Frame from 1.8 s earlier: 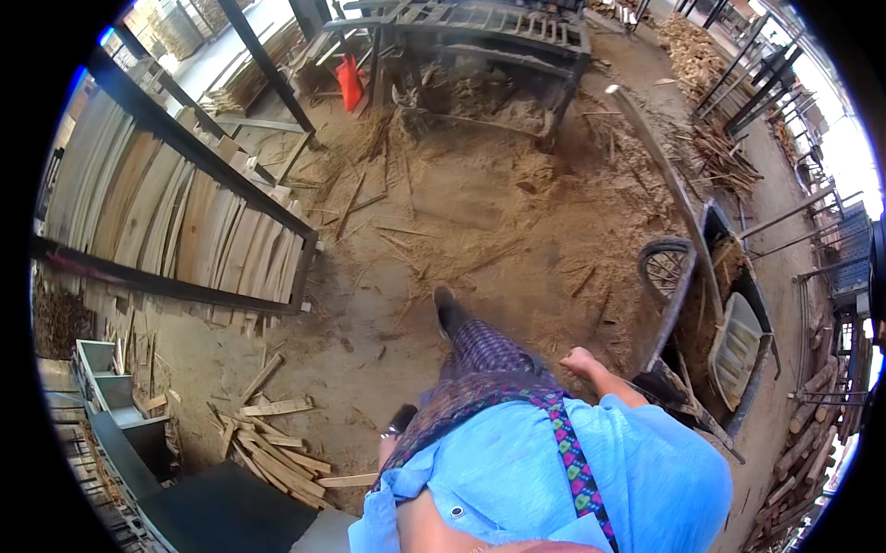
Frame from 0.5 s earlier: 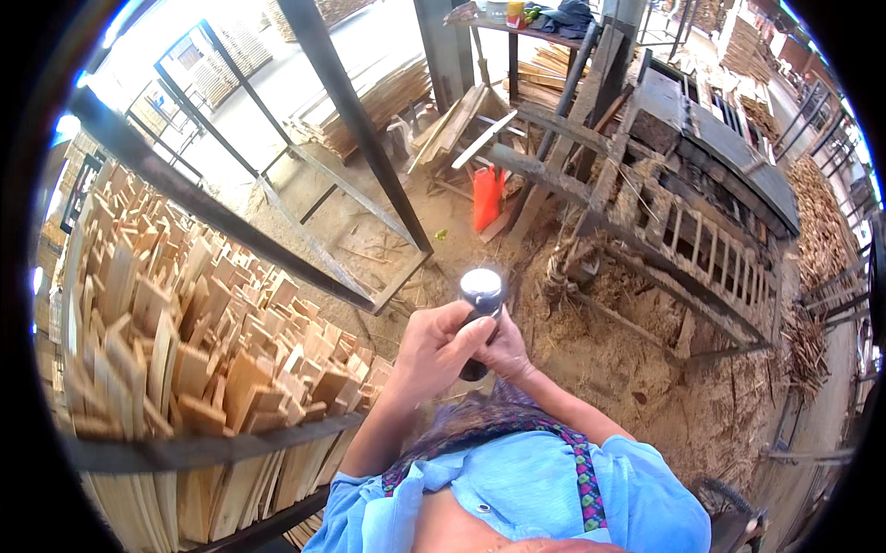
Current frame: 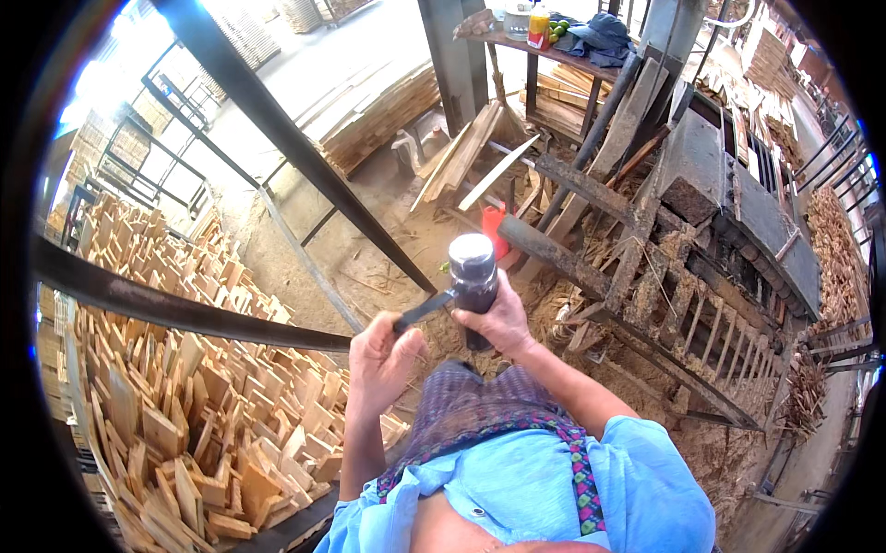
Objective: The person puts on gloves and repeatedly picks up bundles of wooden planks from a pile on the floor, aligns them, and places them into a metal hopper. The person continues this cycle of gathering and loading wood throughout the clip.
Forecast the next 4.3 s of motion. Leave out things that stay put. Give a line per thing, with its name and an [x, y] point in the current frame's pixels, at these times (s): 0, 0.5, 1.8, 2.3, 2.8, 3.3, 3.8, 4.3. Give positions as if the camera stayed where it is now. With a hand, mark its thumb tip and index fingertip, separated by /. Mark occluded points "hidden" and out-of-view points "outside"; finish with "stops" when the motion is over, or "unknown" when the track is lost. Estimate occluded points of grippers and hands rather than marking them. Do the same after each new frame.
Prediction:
black bottle with silver lid: [473, 283] [389, 64] [470, 0] [470, 4] [450, 10] hidden hidden hidden
left hand: [414, 330]/[415, 331] [325, 216]/[287, 203] [328, 193]/[311, 219] [334, 192]/[306, 223] [357, 220]/[301, 224] [397, 392]/[391, 403] [522, 419]/[531, 411] [537, 443]/[540, 436]
right hand: [456, 315]/[473, 273] [471, 191]/[492, 161] [496, 24]/[520, 21] [500, 31]/[523, 24] [435, 186]/[440, 172] [461, 256]/[466, 253] [387, 342]/[384, 336] [433, 334]/[431, 328]

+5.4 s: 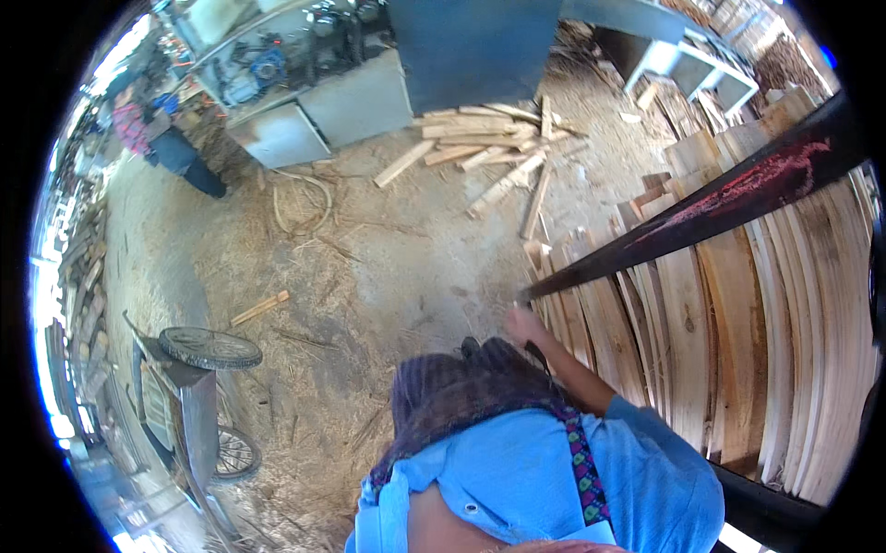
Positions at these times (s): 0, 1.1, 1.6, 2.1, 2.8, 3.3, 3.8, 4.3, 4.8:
left hand: [395, 435]/[394, 434] [413, 167]/[412, 171] [472, 155]/[465, 161] [559, 115]/[552, 118] [654, 97]/[650, 99] [694, 126]/[690, 127] [736, 128]/[733, 129] [741, 146]/[739, 148] [756, 136]/[753, 137]
right hand: [504, 324]/[509, 320] [515, 157]/[522, 162] [599, 143]/[601, 149] [665, 141]/[666, 148] [707, 178]/[703, 182] [751, 177]/[750, 184] [738, 227]/[736, 232] [792, 192]/[791, 196] [782, 208]/[779, 212]

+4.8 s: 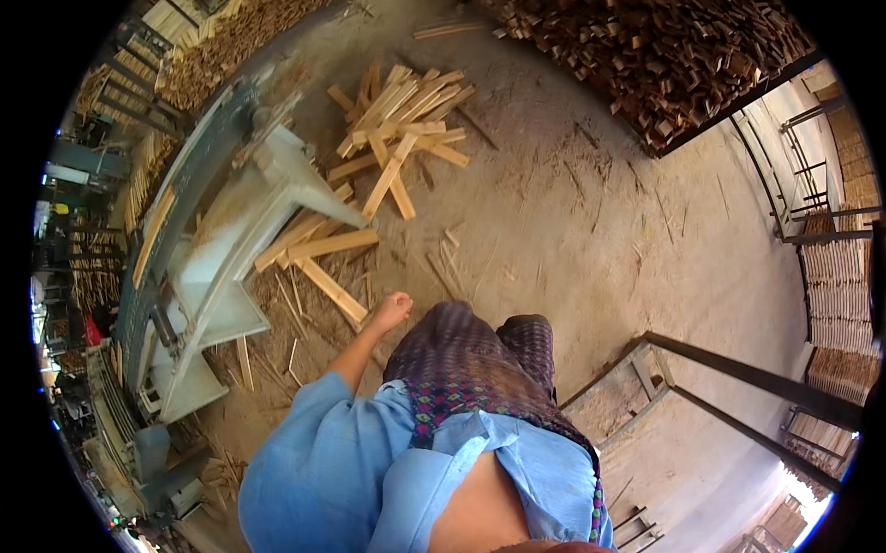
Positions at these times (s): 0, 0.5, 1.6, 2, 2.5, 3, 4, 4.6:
left hand: [411, 301]/[409, 300] [450, 284]/[449, 293] [489, 156]/[488, 163] [475, 101]/[482, 114] [469, 75]/[472, 83] [447, 49]/[449, 54] [371, 31]/[379, 36] [265, 73]/[268, 69]
right hand: [543, 417]/[540, 419] [627, 243]/[626, 245] [545, 46]/[547, 47] [496, 15]/[500, 16] outside outside outside [256, 21]/[257, 24]

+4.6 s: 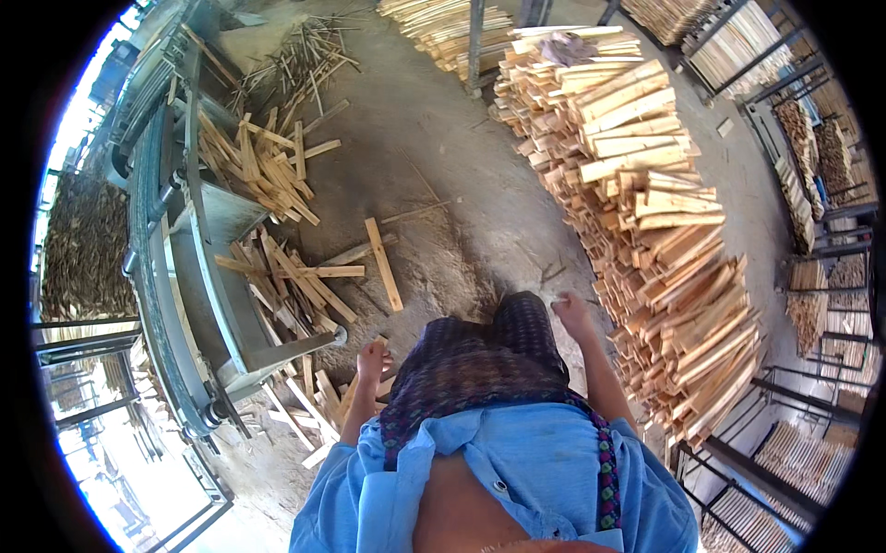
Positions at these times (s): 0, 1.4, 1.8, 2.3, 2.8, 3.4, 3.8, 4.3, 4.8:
light wooden plank: hidden hidden hidden hidden hidden [205, 121] [218, 145] [273, 159] [273, 159]
gray-pink knit work glove: [565, 50] [491, 102] [416, 117] [312, 190] [329, 226] [351, 185] [338, 183] [279, 154] [247, 107]
gray-pink knit work glove: hidden hidden hidden hidden hidden hidden hidden [247, 158] [229, 120]
left hand: [381, 344]/[384, 351] [468, 58]/[480, 67] [410, 89]/[405, 90] [321, 181]/[317, 187] [315, 198]/[321, 210] [314, 147]/[322, 163] [302, 145]/[309, 160] [253, 139]/[255, 155] [238, 106]/[230, 128]
right hand: [553, 303]/[559, 293] [496, 76]/[480, 70] [425, 115]/[396, 78] [368, 137]/[358, 129] [262, 137]/[254, 134] [206, 138]/[207, 143] [225, 162]/[224, 163] [266, 130]/[279, 135] [246, 105]/[246, 111]

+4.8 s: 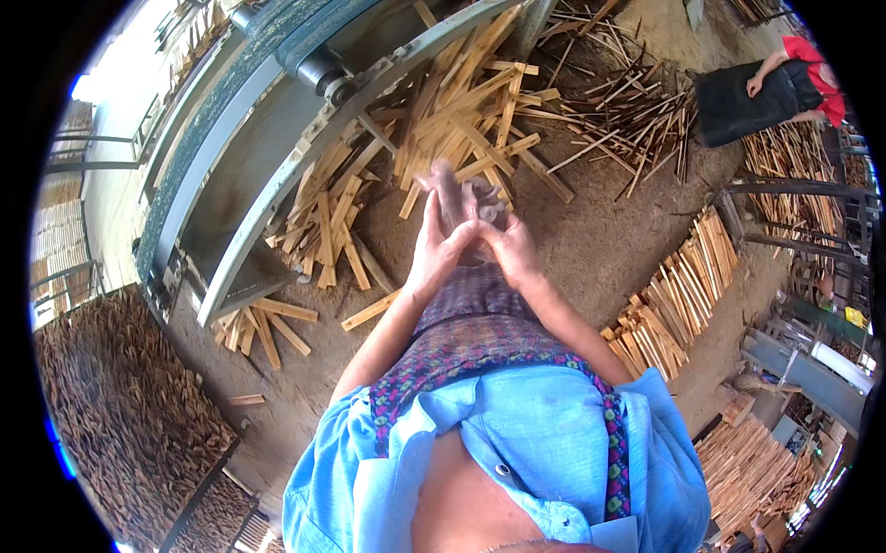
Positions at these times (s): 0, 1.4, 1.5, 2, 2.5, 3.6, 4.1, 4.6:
gray-pink knit work glove: [479, 207] [624, 238] [615, 234] [603, 237] [622, 226] [604, 231] [613, 222] [617, 214]
left hand: [464, 218]/[436, 187] [605, 242]/[600, 231] [603, 244]/[597, 224] [593, 249]/[584, 243] [599, 252]/[598, 243] [598, 256]/[592, 250] [605, 252]/[604, 247] [596, 238]/[599, 229]
right hand: [474, 220]/[471, 208] [618, 248]/[621, 230] [607, 249]/[613, 226] [601, 256]/[601, 234] [628, 244]/[628, 242] [624, 254]/[631, 232] [604, 247]/[597, 259] [621, 209]/[612, 205]

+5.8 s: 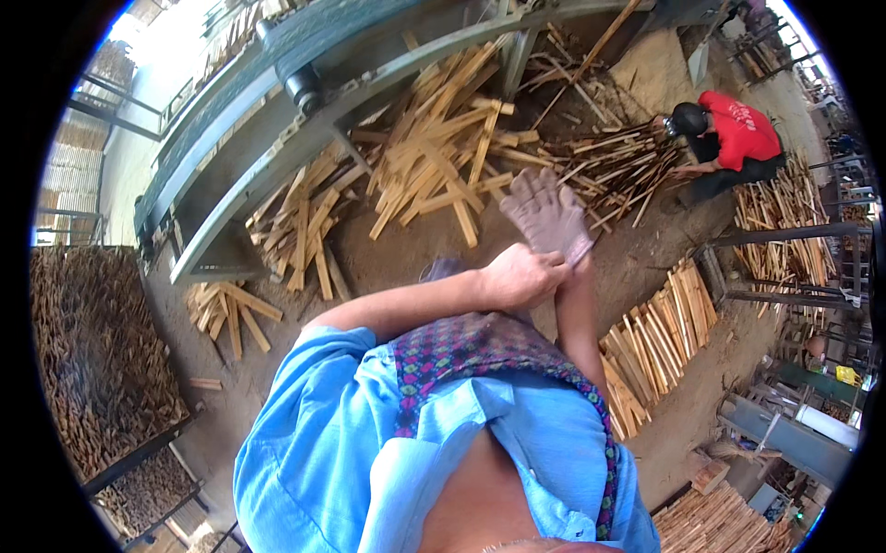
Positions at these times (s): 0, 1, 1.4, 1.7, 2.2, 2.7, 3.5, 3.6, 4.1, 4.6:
gray-pink knit work glove: [548, 217] [526, 229] [560, 233] [552, 223] [581, 205] hidden hidden hidden hidden hidden
gray-pink knit work glove: hidden hidden hidden hidden hidden [542, 221] [552, 216] [532, 213] [527, 233] [532, 217]
left hand: [548, 288]/[552, 279] [521, 269]/[517, 265] [549, 292]/[546, 275] [540, 275]/[527, 264] [562, 303]/[551, 295] [530, 166]/[541, 164] [525, 234]/[523, 224] [535, 236]/[532, 228] [536, 238]/[533, 239] [518, 244]/[515, 233]
right hand: [563, 198]/[536, 178] [503, 238]/[516, 200] [587, 203]/[558, 183] [593, 189]/[551, 172] [638, 180]/[583, 139] [611, 235]/[559, 208] [592, 225]/[580, 214] [586, 238]/[582, 228] [532, 244]/[527, 246] [539, 244]/[544, 238]

